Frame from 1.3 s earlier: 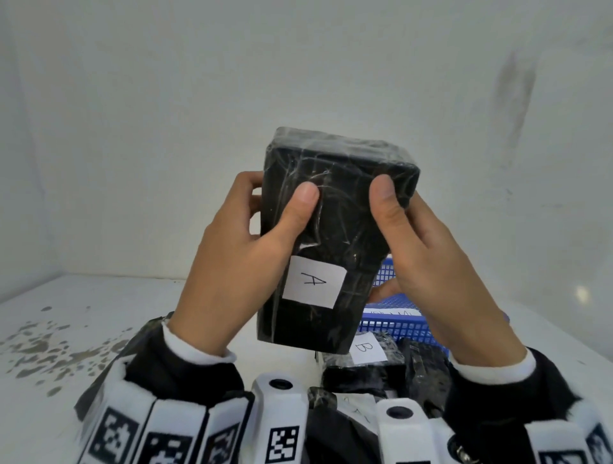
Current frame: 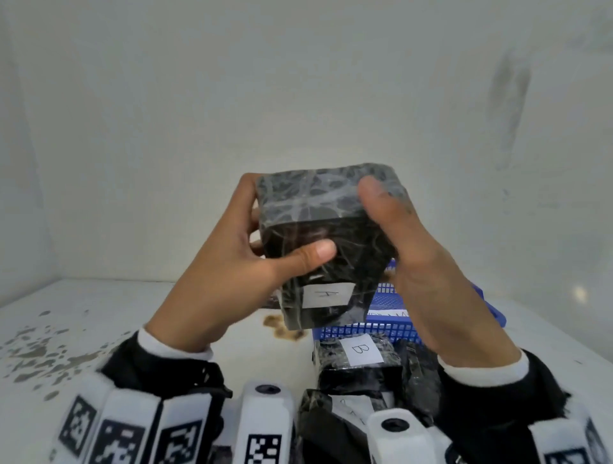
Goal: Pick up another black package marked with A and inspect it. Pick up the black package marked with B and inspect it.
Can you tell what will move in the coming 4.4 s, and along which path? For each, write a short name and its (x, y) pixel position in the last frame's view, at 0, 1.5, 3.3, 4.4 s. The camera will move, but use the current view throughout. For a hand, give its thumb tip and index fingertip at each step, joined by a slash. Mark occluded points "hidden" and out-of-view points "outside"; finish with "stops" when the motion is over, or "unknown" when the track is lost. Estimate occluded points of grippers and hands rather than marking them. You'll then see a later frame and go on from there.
large black box package labeled A: (328, 244) (258, 205) (198, 284) (179, 280)
long rounded black package labeled B: (128, 349) (128, 349) (128, 349) (183, 324)
left hand: (335, 251)/(302, 188) (204, 192)/(141, 170) (161, 284)/(150, 294) (170, 310)/(162, 330)
right hand: (366, 187)/(334, 183) (309, 206)/(382, 160) (267, 307)/(273, 303) (272, 299)/(276, 264)

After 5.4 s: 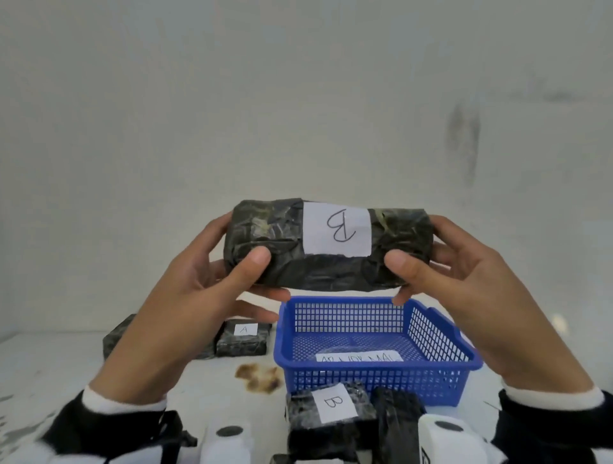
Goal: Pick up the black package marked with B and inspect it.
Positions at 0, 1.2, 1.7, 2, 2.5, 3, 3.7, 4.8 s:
long rounded black package labeled B: (329, 245) (311, 255) (307, 263) (306, 268) (306, 269) (313, 264) (310, 255) (311, 263)
left hand: (265, 255)/(263, 205) (299, 259)/(257, 225) (282, 251)/(257, 233) (270, 248)/(265, 239) (267, 244)/(260, 241) (282, 245)/(273, 240) (262, 246)/(276, 237) (289, 259)/(259, 218)
right hand: (397, 262)/(388, 223) (348, 266)/(364, 241) (369, 248)/(357, 248) (378, 240)/(349, 248) (371, 246)/(350, 249) (360, 257)/(355, 243) (381, 246)/(361, 234) (339, 278)/(354, 248)

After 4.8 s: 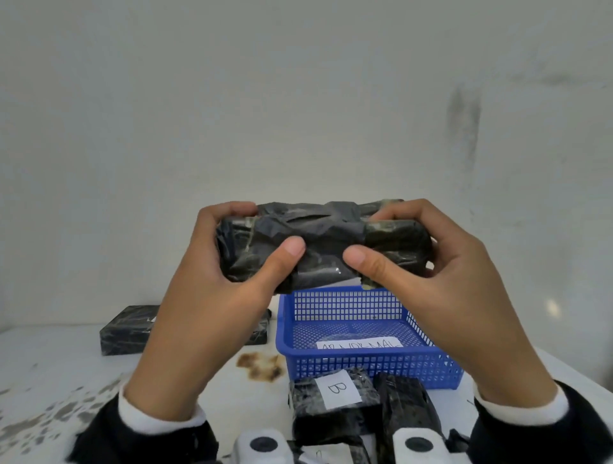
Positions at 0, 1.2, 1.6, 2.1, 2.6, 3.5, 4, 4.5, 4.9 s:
long rounded black package labeled B: (324, 245) (326, 247) (329, 252) (327, 245) (334, 240) (327, 248) (320, 244) (331, 252) (342, 256)
left hand: (299, 241)/(264, 201) (301, 246)/(268, 217) (311, 238)/(276, 223) (289, 238)/(263, 226) (262, 238)/(284, 228) (309, 249)/(256, 200) (302, 258)/(250, 194) (277, 233)/(276, 219) (303, 241)/(279, 216)
right hand: (351, 261)/(364, 231) (373, 233)/(369, 227) (359, 246)/(369, 231) (407, 227)/(379, 200) (399, 234)/(385, 184) (364, 251)/(380, 202) (370, 239)/(371, 204) (400, 219)/(391, 215) (375, 252)/(397, 219)

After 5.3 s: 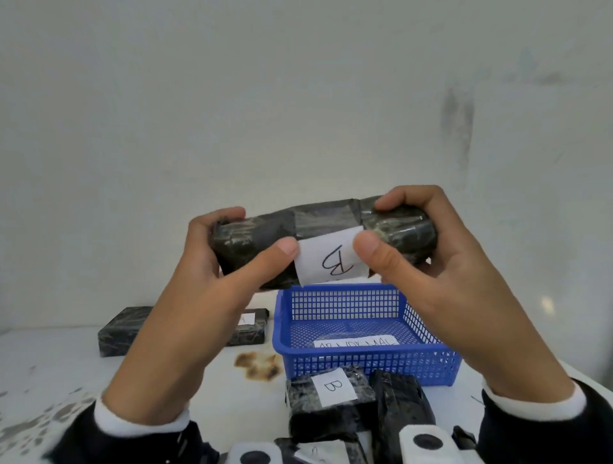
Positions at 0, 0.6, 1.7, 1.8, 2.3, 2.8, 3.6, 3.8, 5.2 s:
long rounded black package labeled B: (324, 242) (317, 259) (329, 264) (328, 260) (323, 260) (309, 237) (321, 275) (321, 278) (315, 243)
left hand: (299, 249)/(254, 204) (270, 232)/(260, 229) (341, 271)/(328, 227) (339, 265)/(321, 227) (323, 258)/(318, 229) (303, 274)/(277, 213) (320, 264)/(306, 210) (320, 263)/(315, 208) (300, 262)/(294, 222)
right hand: (356, 248)/(376, 209) (370, 243)/(359, 235) (355, 262)/(343, 239) (347, 268)/(330, 234) (331, 269)/(325, 245) (316, 285)/(339, 199) (328, 257)/(327, 239) (329, 258)/(320, 225) (320, 269)/(355, 173)

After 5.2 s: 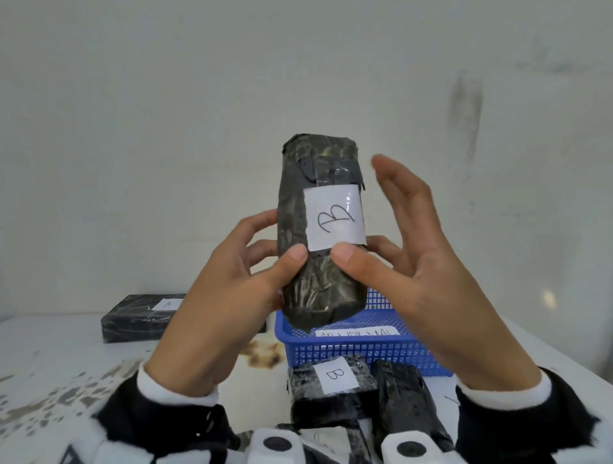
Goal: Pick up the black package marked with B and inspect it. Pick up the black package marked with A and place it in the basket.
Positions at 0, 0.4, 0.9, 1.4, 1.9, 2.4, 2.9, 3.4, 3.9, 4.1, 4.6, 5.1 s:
long rounded black package labeled B: (322, 230) (321, 245) (320, 269) (333, 255) (329, 256) (342, 244) (336, 255) (389, 276) (385, 289) (386, 320) (401, 332) (380, 334)
left hand: (306, 248)/(300, 208) (314, 237)/(321, 217) (306, 232)/(310, 227) (321, 240)/(331, 227) (315, 229)/(342, 235) (334, 287)/(304, 248) (305, 259)/(283, 233) (350, 263)/(343, 255) (354, 283)/(349, 281) (365, 305)/(354, 303) (387, 327)/(364, 332) (355, 308)/(336, 293)
right hand: (328, 255)/(364, 157) (331, 270)/(331, 194) (338, 262)/(319, 223) (339, 268)/(337, 206) (331, 262)/(332, 241) (416, 211)/(401, 177) (381, 262)/(390, 201) (429, 249)/(429, 260) (453, 280)/(447, 290) (453, 307)/(453, 297) (459, 324)/(454, 312) (440, 334)/(443, 329)

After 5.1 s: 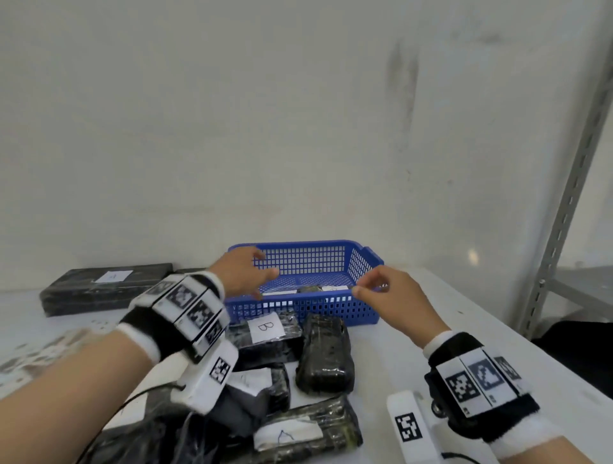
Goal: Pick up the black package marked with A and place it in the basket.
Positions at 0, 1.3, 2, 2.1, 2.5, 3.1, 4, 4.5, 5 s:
flat black package with blue letter A: (299, 433) (244, 229) (227, 206) (224, 209) (221, 206) (222, 207) (216, 209) (219, 212) (207, 207)
left hand: (282, 269)/(269, 257) (177, 230)/(181, 224) (142, 205)/(138, 178) (152, 208)/(149, 194) (175, 208)/(146, 197) (169, 209)/(142, 191) (125, 184)/(141, 205) (136, 185)/(134, 198) (120, 192)/(130, 205)
right hand: (353, 286)/(356, 283) (268, 208)/(262, 163) (247, 219)/(247, 185) (240, 217)/(244, 184) (202, 214)/(237, 175) (209, 227)/(232, 170) (231, 187)/(230, 193) (204, 205)/(230, 184) (222, 189)/(224, 185)

